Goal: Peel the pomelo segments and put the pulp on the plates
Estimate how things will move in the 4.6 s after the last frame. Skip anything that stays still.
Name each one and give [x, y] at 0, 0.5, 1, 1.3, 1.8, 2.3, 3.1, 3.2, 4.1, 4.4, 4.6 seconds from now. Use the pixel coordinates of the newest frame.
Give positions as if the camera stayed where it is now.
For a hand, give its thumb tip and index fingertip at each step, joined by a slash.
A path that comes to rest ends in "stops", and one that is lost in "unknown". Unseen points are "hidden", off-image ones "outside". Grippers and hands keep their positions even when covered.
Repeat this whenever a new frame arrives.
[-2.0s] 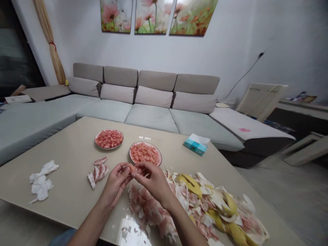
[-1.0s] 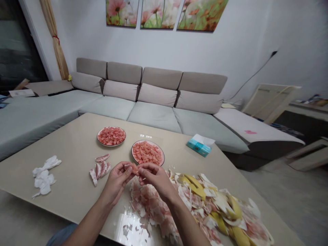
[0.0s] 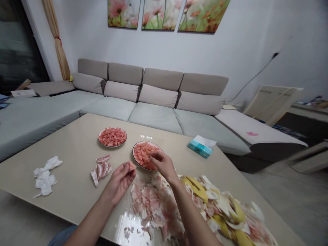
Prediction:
small pink pomelo piece: [132, 166] [135, 173] [136, 173] [138, 174] [137, 172] [135, 171] [140, 175] [140, 176] [138, 176] stops
left hand: [130, 166]/[130, 164] [135, 172]/[135, 171] [134, 171]/[132, 170] [137, 174]/[133, 171] [134, 172]/[131, 171] [132, 172]/[131, 167] [139, 177]/[138, 172] [140, 178]/[139, 172] [138, 176]/[136, 175] [139, 178]/[139, 177] [139, 179]/[139, 179]
right hand: [149, 157]/[149, 155] [136, 177]/[136, 174] [137, 175]/[136, 173] [136, 178]/[136, 175] [142, 172]/[141, 168] [145, 170]/[143, 165] [146, 169]/[142, 173] [144, 170]/[141, 176] [139, 177]/[138, 175] [139, 180]/[139, 177] [139, 181]/[139, 179]

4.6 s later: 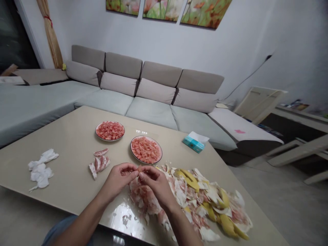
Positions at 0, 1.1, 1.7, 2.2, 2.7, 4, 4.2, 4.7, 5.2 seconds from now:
small pink pomelo piece: [139, 171] [139, 171] [139, 173] [142, 175] [148, 172] [131, 171] [126, 167] [126, 167] [134, 175]
left hand: [139, 171]/[139, 172] [139, 170]/[138, 174] [139, 172]/[139, 173] [138, 170]/[136, 174] [144, 151]/[142, 155] [131, 172]/[130, 169] [125, 168]/[125, 167] [127, 169]/[126, 167] [134, 178]/[132, 175]
right hand: [139, 173]/[139, 171] [140, 173]/[138, 174] [138, 175]/[139, 174] [144, 173]/[142, 173] [151, 171]/[148, 170] [139, 180]/[137, 185] [146, 153]/[145, 153] [147, 151]/[144, 150] [140, 178]/[134, 174]

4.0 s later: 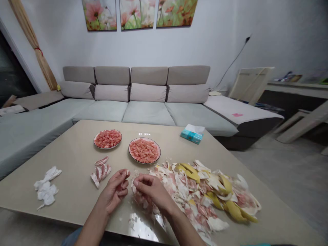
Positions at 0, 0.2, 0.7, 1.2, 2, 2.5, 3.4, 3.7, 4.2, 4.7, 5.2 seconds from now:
small pink pomelo piece: [127, 173] [123, 170] [124, 171] [130, 177] [134, 179] [135, 180] [137, 180] [144, 176] [157, 167] [141, 177] [139, 178]
left hand: [127, 174]/[127, 172] [122, 172]/[122, 171] [124, 173]/[124, 170] [130, 179]/[129, 177] [132, 181]/[131, 179] [134, 183]/[133, 179] [129, 181]/[130, 180] [130, 174]/[130, 174] [146, 139]/[146, 139] [142, 177]/[142, 176] [136, 181]/[137, 176]
right hand: [134, 180]/[134, 185] [141, 154]/[140, 155] [143, 152]/[140, 151] [135, 178]/[129, 176] [137, 180]/[134, 183] [138, 182]/[135, 184] [137, 177]/[141, 184] [143, 175]/[144, 181] [156, 164]/[155, 172] [146, 180]/[141, 177] [143, 184]/[139, 177]

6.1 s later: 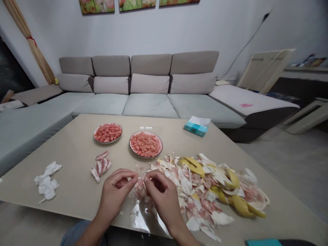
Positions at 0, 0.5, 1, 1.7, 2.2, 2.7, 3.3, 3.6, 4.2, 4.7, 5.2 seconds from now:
small pink pomelo piece: [138, 178] [135, 176] [137, 177] [140, 178] [136, 177] [139, 178] [141, 184] [140, 183] [155, 178] [160, 175] [142, 177]
left hand: [136, 179]/[136, 177] [136, 176]/[135, 174] [138, 178]/[137, 176] [138, 177]/[139, 177] [137, 176]/[138, 178] [138, 178]/[137, 180] [140, 184]/[141, 183] [139, 184]/[142, 184] [142, 160]/[142, 161] [145, 152]/[144, 152] [139, 178]/[140, 178]
right hand: [145, 178]/[145, 184] [146, 177]/[146, 184] [139, 177]/[137, 178] [142, 179]/[141, 184] [145, 175]/[150, 188] [144, 182]/[136, 178] [145, 181]/[142, 184] [145, 179]/[144, 182] [156, 174]/[157, 181] [161, 169]/[164, 175] [150, 170]/[146, 175]

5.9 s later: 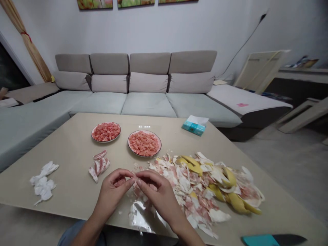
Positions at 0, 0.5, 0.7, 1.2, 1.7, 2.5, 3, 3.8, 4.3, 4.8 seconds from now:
small pink pomelo piece: [136, 178] [147, 168] [149, 142] hidden hidden hidden hidden hidden hidden hidden
left hand: [135, 178]/[133, 177] [135, 177]/[132, 178] [138, 177]/[137, 178] [142, 177]/[145, 174] [137, 173]/[139, 173] [124, 171]/[137, 166] [137, 181]/[137, 170] [138, 184]/[134, 173] stops
right hand: [139, 179]/[135, 177] [147, 166]/[146, 174] [149, 144]/[148, 147] [159, 151]/[157, 155] [153, 167]/[151, 170] [136, 187]/[136, 179] [139, 186]/[139, 174] [142, 183]/[139, 183] [143, 184]/[140, 185] [141, 182]/[139, 186]

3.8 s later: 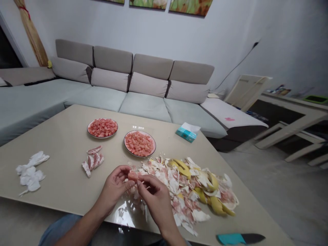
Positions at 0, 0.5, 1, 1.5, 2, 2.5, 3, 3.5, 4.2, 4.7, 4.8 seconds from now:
pink pomelo segment with membrane: [133, 176] [135, 178] [134, 178] [134, 179] [136, 181] [136, 180] [131, 177] [134, 182] [137, 185] [135, 183] [138, 182]
left hand: [135, 181]/[130, 170] [137, 184]/[133, 173] [136, 183]/[131, 172] [137, 184]/[132, 174] [139, 186]/[135, 176] [137, 186]/[136, 175] [129, 179]/[130, 169] [136, 181]/[140, 174] [137, 182]/[141, 178] [136, 182]/[138, 174] [137, 184]/[138, 174]
right hand: [138, 181]/[135, 180] [139, 182]/[135, 182] [138, 179]/[135, 183] [139, 181]/[135, 184] [140, 186]/[141, 189] [138, 187]/[141, 191] [154, 176]/[156, 183] [140, 179]/[136, 182] [146, 180]/[141, 182] [151, 175]/[146, 170] [147, 179]/[145, 173]

